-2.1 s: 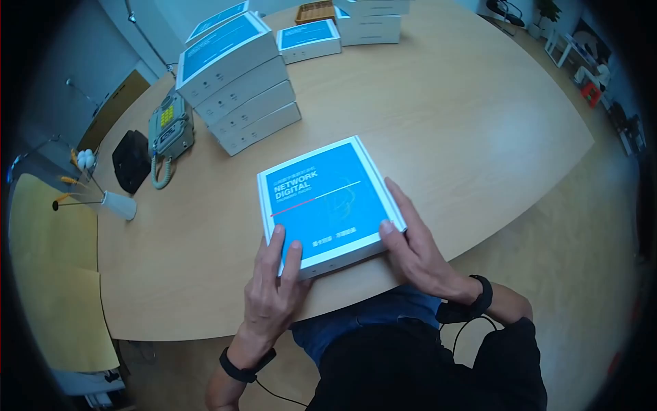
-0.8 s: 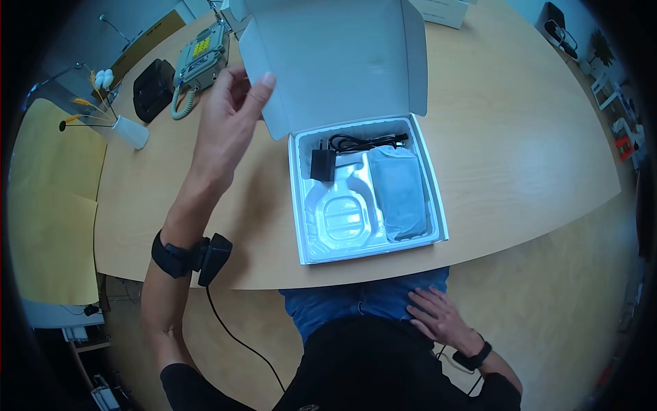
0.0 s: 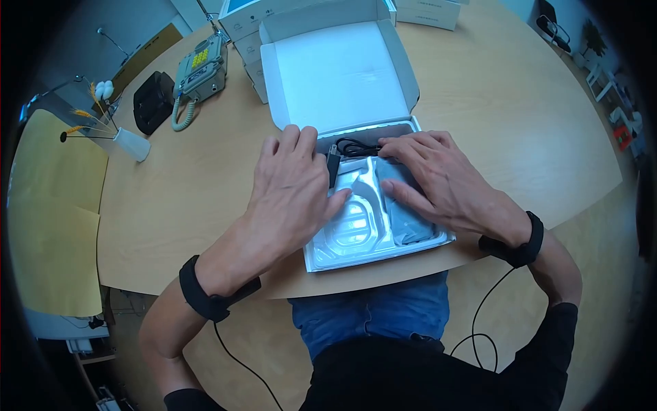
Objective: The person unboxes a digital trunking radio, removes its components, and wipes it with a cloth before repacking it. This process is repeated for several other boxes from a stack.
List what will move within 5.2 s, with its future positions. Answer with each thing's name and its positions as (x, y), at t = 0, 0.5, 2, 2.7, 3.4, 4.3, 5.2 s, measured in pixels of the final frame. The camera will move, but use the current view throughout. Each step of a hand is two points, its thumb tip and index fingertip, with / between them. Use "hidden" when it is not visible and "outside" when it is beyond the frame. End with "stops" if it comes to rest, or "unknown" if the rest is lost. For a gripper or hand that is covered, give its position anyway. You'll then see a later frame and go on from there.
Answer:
bunch of accessories (charger, cable, antenna, leaflet): (351, 152) (328, 148) (476, 97) (465, 105) stops
black handheld radio: (409, 206) (409, 206) (409, 206) (404, 206) (507, 169) (498, 123) (497, 143)
translucent plastic bag: (409, 203) (409, 203) (409, 203) (404, 203) (485, 153) (443, 42) (495, 111)
left hand: (337, 187)/(312, 169) (310, 149)/(306, 146) (341, 231)/(353, 172) (366, 258)/(355, 181) (459, 152)/(502, 129) unknown
right hand: (382, 193)/(388, 151) (359, 155)/(361, 150) (478, 106)/(494, 105) (401, 225)/(389, 170) (540, 157)/(462, 127) (541, 161)/(463, 113) (494, 155)/(511, 138)

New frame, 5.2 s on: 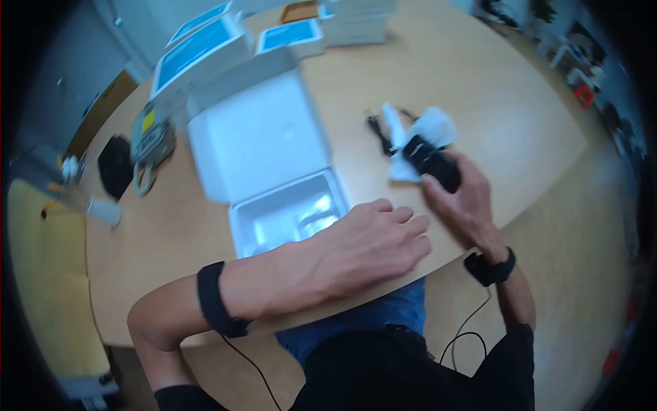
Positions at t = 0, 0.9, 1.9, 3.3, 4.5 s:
blue and white radio box: (282, 195) (297, 246) (318, 290) (246, 278) (267, 263)
left hand: (395, 255)/(403, 238) (226, 247)/(223, 215) (294, 342)/(281, 325) (179, 301)/(175, 266) (226, 297)/(208, 214)
right hand: (429, 178)/(447, 154) (343, 208)/(334, 159) (374, 325)/(371, 293) (355, 252)/(315, 223) (333, 277)/(278, 214)

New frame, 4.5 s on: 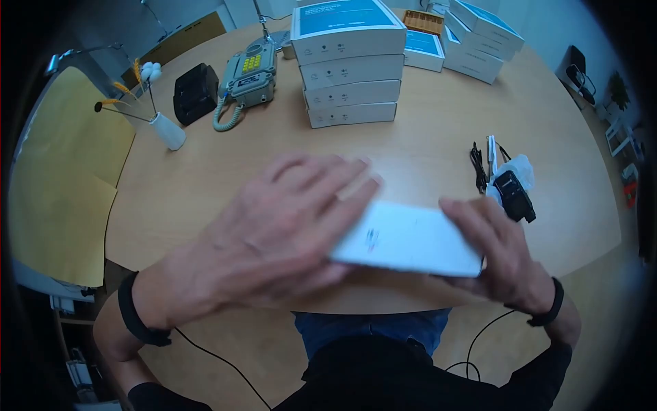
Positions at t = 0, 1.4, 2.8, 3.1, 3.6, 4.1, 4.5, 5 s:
blue and white radio box: (406, 238) (217, 207) stops
blue and white radio box: (347, 29) (347, 29) (418, 227) (406, 246) (398, 227) stops
bunch of accessories (charger, cable, antenna, leaflet): hidden hidden hidden hidden (384, 223) (405, 207) (394, 216) (444, 176)
left hand: (337, 259)/(386, 174) (238, 211)/(227, 174) (386, 285)/(414, 278) (371, 311)/(385, 298) (338, 69)/(335, 33) (377, 235)/(400, 202) (374, 240)/(380, 213) (417, 210)/(431, 164)
right hand: (442, 268)/(443, 199) (419, 204)/(407, 206) (473, 161)/(439, 161) (454, 174)/(429, 166) (460, 170)/(439, 155) (467, 178)/(455, 161) (465, 187)/(456, 168) (450, 230)/(437, 172)

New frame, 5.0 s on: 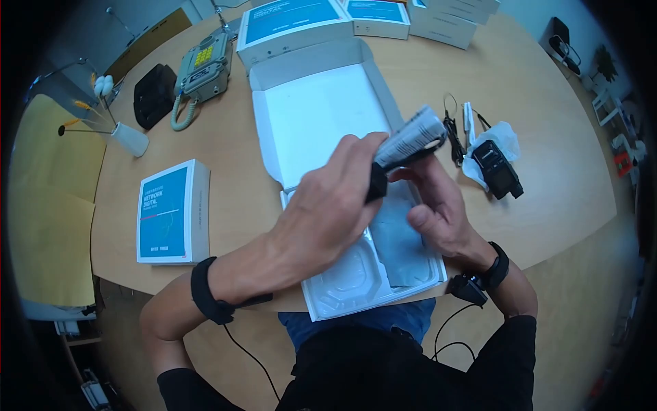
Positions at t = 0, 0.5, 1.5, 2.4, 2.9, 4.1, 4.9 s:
blue and white radio box: (354, 216) (354, 216) (354, 216) (354, 216) (355, 209) (372, 212) (372, 212)
bunch of accessories (charger, cable, antenna, leaflet): (402, 152) (462, 131) (462, 166) (445, 139) (458, 142) stops
black handheld radio: (402, 247) (402, 247) (402, 247) (402, 247) (397, 252) (439, 232) (549, 252)
translucent plastic bag: (402, 245) (402, 245) (402, 245) (402, 245) (396, 250) (442, 219) (493, 197)
left hand: (370, 195)/(380, 139) (451, 144)/(432, 128) (454, 142)/(457, 126) (337, 218)/(348, 192) (366, 315)/(381, 277) (424, 248)/(436, 234) (454, 197)/(454, 186)
right hand: (407, 219)/(393, 147) (483, 113)/(456, 116) (458, 136)/(464, 134) (433, 149)/(440, 127) (379, 254)/(385, 210) (492, 227)/(425, 193) (560, 274)/(561, 244)

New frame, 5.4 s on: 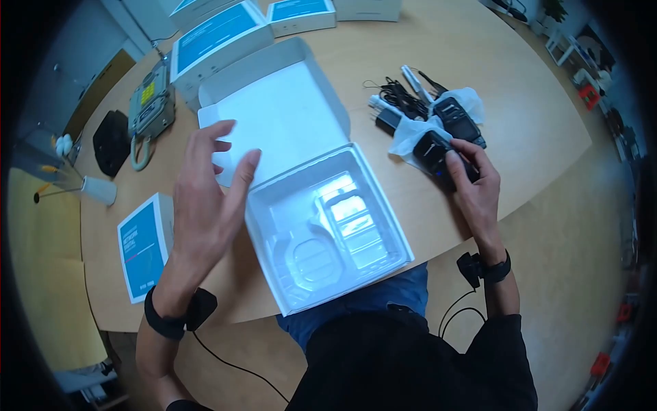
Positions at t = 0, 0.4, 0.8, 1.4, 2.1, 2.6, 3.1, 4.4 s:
blue and white radio box: (313, 200) (310, 199) (306, 192) (307, 189) (304, 196) (296, 203) (297, 201) (319, 222)
black handheld radio: (443, 160) (431, 167) stops
left hand: (261, 161)/(240, 132) (220, 146)/(209, 139) (231, 168)/(226, 156) (224, 174)/(230, 172) (225, 163)/(232, 162) (215, 164)/(227, 177) (223, 182)/(225, 185) (233, 245)/(240, 221)
right hand: (448, 157)/(452, 142) (403, 200)/(403, 176) (376, 205)/(379, 170) (368, 183)/(376, 120) (350, 163)/(347, 122) (343, 167)/(334, 116) (338, 174)/(328, 136) (372, 193)/(355, 158)

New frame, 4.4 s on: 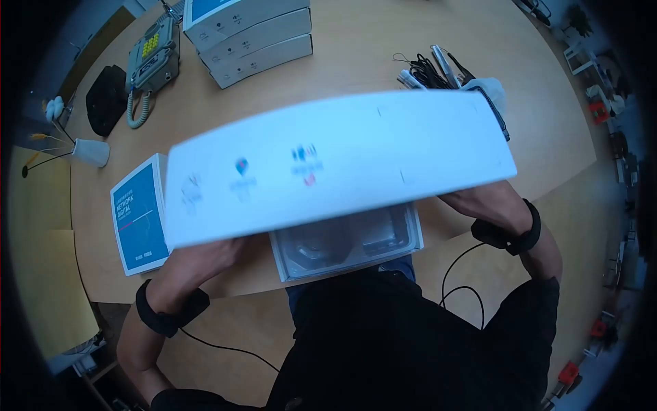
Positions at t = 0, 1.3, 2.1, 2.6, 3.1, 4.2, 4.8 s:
blue and white radio box: (344, 195) (321, 163) (295, 142) (310, 146) (286, 146) (299, 166) (98, 214)
left hand: (246, 215)/(254, 188) (246, 215)/(212, 134) (180, 137)/(179, 161) (206, 196)/(210, 138) (165, 136)/(176, 155) (234, 229)/(199, 144) (116, 255)/(96, 236)
right hand: (407, 174)/(397, 136) (401, 188)/(396, 83) (423, 55)/(422, 89) (416, 114)/(388, 53) (423, 63)/(430, 107) (401, 194)/(385, 99) (332, 270)/(311, 258)

